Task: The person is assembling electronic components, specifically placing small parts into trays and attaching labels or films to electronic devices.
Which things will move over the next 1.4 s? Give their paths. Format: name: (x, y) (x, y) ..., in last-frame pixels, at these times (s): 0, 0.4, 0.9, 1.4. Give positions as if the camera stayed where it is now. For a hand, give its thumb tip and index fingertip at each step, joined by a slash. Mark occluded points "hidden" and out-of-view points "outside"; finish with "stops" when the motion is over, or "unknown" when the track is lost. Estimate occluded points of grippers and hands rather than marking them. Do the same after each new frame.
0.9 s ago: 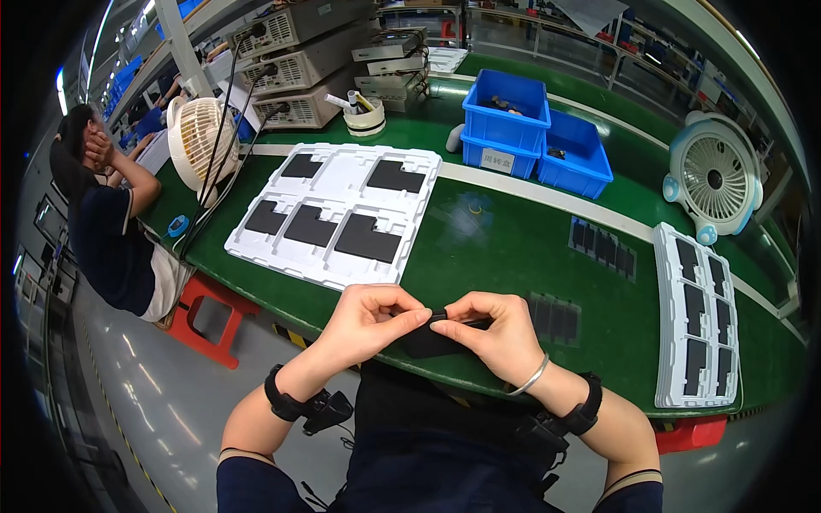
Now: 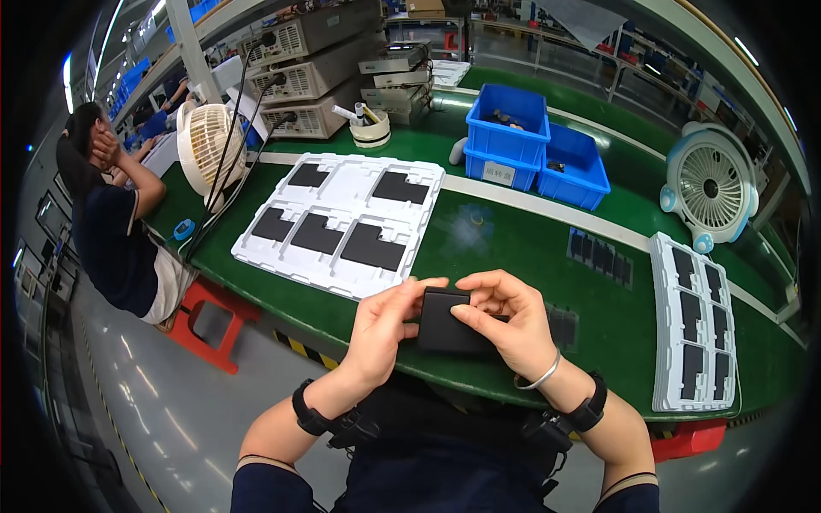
black L-shaped battery: (452, 326) (458, 320) (455, 341) (416, 311)
left hand: (417, 286)/(439, 280) (439, 314)/(445, 293) (415, 324)/(485, 317) (369, 286)/(453, 298)
right hand: (457, 313)/(460, 288) (462, 311)/(463, 275) (467, 330)/(463, 277) (494, 289)/(478, 274)

